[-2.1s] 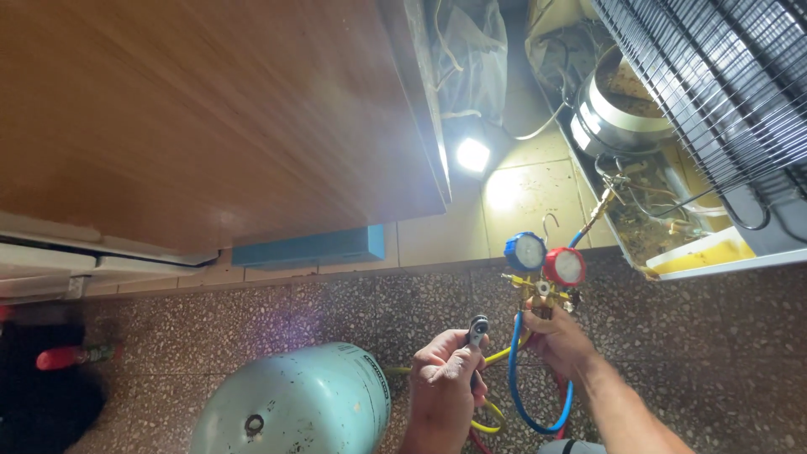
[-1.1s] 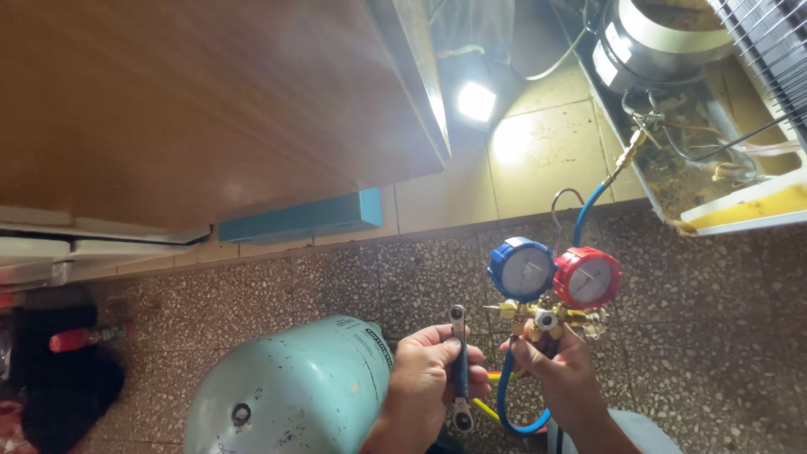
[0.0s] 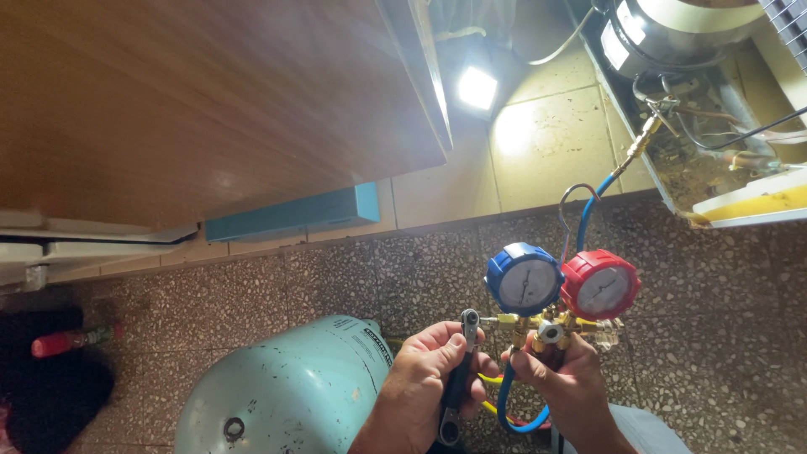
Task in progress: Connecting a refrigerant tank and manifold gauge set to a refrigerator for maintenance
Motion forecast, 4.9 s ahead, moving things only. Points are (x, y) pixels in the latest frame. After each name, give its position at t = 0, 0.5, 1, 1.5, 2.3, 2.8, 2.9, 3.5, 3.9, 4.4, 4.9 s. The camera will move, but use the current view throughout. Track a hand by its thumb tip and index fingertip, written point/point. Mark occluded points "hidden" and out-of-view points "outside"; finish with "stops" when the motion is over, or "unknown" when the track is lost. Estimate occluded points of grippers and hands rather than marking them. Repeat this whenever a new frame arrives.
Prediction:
manifold gauge set with red and blue dials and hoses: (556, 308) (550, 308) (544, 307) (540, 306) (552, 307) (554, 309) (554, 309) (549, 308) (547, 309) (548, 314) (559, 299)
blue-handled ratchet wrench: (458, 377) (453, 374) (470, 369) (470, 363) (484, 366) (491, 370) (490, 369) (489, 371) (481, 346) (478, 345) (494, 356)
left hand: (466, 332)/(477, 340) (472, 343)/(467, 330) (473, 344)/(472, 324) (471, 349)/(468, 326) (480, 345)/(486, 321) (487, 343)/(493, 337) (486, 341)/(492, 341) (479, 330)/(487, 340) (476, 335)/(485, 344) (477, 345)/(487, 346) (480, 329)/(486, 320)
right hand: (517, 356)/(525, 346) (512, 357)/(521, 347) (505, 354)/(516, 349) (501, 358)/(515, 352) (512, 360)/(524, 353) (517, 362)/(526, 355) (517, 361)/(525, 354) (515, 365)/(523, 355) (507, 353)/(511, 357) (507, 353)/(517, 370) (516, 339)/(525, 347)

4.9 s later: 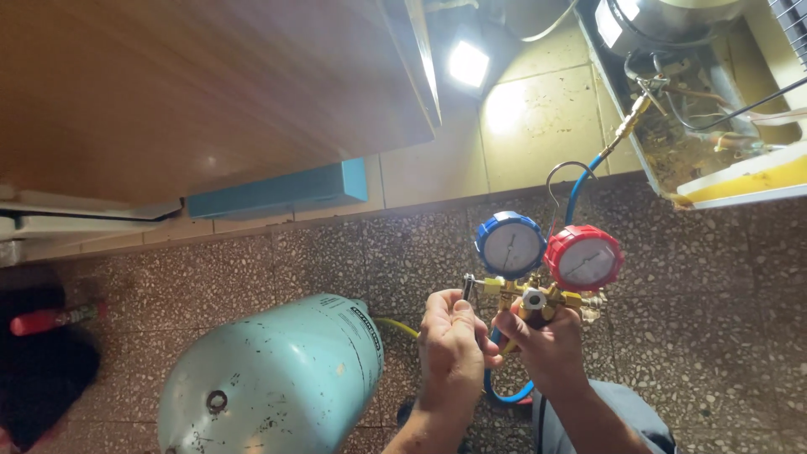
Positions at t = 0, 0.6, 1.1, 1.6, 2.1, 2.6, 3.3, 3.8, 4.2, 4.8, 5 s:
blue-handled ratchet wrench: (475, 330) (482, 339) (483, 337) (484, 338) (484, 339) (484, 337) (482, 342) stops
left hand: (462, 305)/(469, 296) (470, 309)/(476, 299) (470, 307)/(476, 297) (471, 306)/(475, 296) (471, 307)/(475, 296) (469, 302)/(475, 298) (462, 285)/(476, 310) stops

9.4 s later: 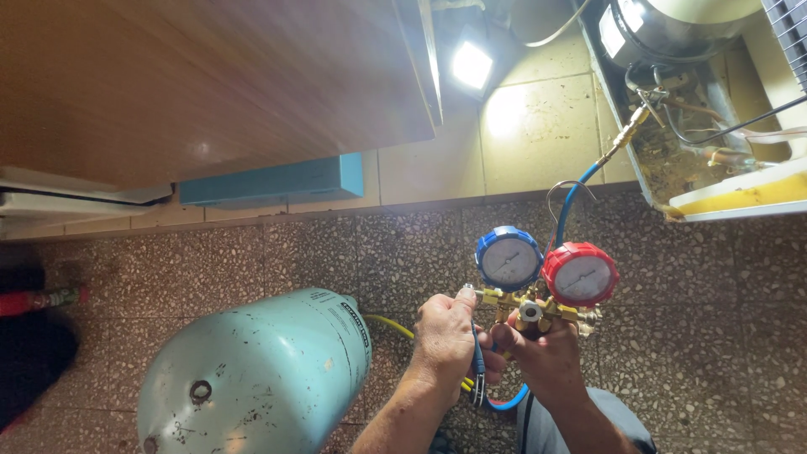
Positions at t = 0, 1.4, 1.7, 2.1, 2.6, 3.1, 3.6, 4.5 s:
manifold gauge set with red and blue dials and hoses: (537, 289) (536, 289) (538, 288) (542, 285) (523, 298) (556, 287) (538, 270) (505, 170)
blue-handled ratchet wrench: (477, 347) (477, 347) (477, 346) (473, 305) hidden hidden hidden (454, 185)
left hand: (466, 286)/(469, 311) (466, 292)/(470, 310) (469, 302)/(471, 309) (464, 298)/(468, 302) (451, 286)/(458, 311) (490, 278)/(487, 312) (475, 271)/(479, 297) (476, 266)/(467, 264)
right hand: (494, 328)/(510, 330) (495, 327)/(509, 330) (494, 326)/(509, 329) (497, 326)/(504, 329) (541, 313)/(488, 342) (576, 295)/(524, 328) (558, 277)/(517, 309) (519, 171)/(500, 208)

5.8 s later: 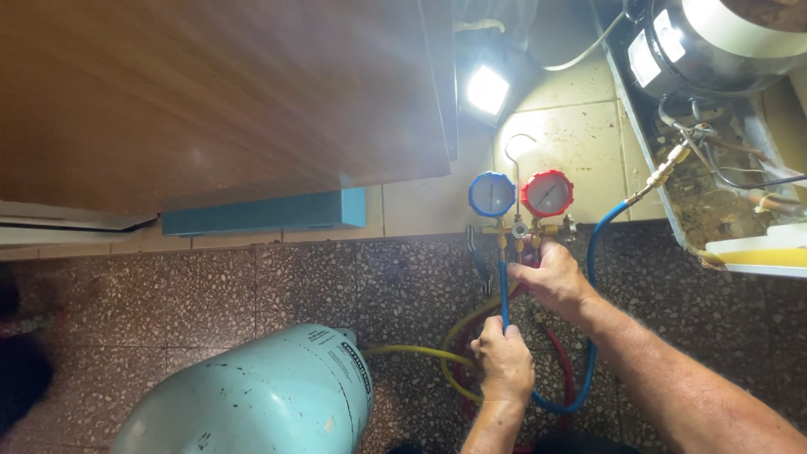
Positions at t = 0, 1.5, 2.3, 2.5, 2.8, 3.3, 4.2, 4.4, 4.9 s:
manifold gauge set with red and blue dials and hoses: (520, 214) (518, 207) (521, 211) (520, 212) (526, 216) (526, 216) (526, 221) (511, 215) (499, 217)
left hand: (510, 327)/(510, 325) (481, 315)/(465, 297) (478, 315)/(456, 296) (477, 314)/(453, 292) (480, 302)/(452, 276) (519, 296)/(483, 254) (373, 426)/(334, 374) (321, 413)/(277, 374) (268, 404)/(218, 364)
right hand: (508, 267)/(511, 260) (506, 266)/(517, 249) (515, 279)/(529, 254) (521, 281)/(534, 257) (536, 281)/(549, 256) (551, 275)/(562, 253) (557, 240)/(575, 189) (548, 233)/(559, 177) (532, 233)/(551, 174)

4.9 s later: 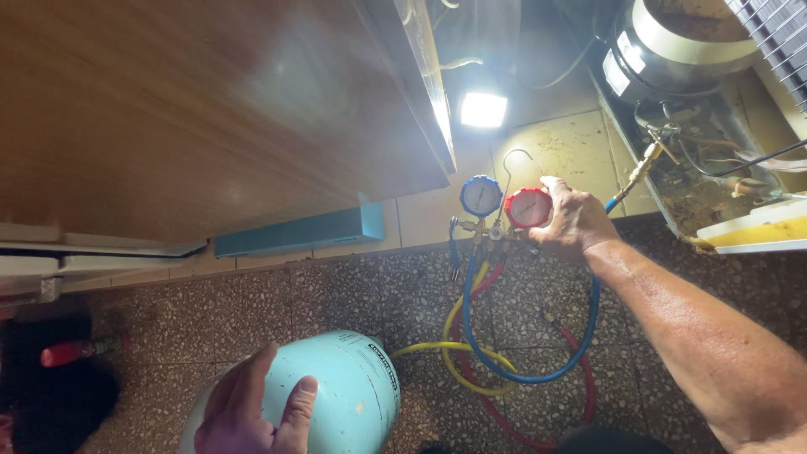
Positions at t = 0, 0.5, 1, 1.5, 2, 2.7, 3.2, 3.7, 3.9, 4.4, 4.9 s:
manifold gauge set with red and blue dials and hoses: (499, 219) (496, 220) (493, 222) (500, 216) (493, 222) (492, 217) stops
left hand: (308, 378)/(268, 345) (321, 383)/(277, 342) (294, 377)/(249, 346) (266, 388)/(214, 387) (265, 394)/(196, 398) (265, 384)/(198, 389) (262, 387)/(197, 389) (244, 389)/(196, 387) (249, 393)/(205, 388) (299, 384)/(258, 360) (460, 320)/(441, 283)
right hand: (531, 231)/(544, 178) (523, 229)/(538, 181) (522, 227)/(533, 181) (523, 230)/(538, 201) (519, 234)/(538, 200) (518, 228)/(537, 193) (521, 227)/(540, 193) (518, 223)/(531, 191) (514, 225)/(525, 194) (516, 224)/(532, 177) (513, 224)/(537, 182)

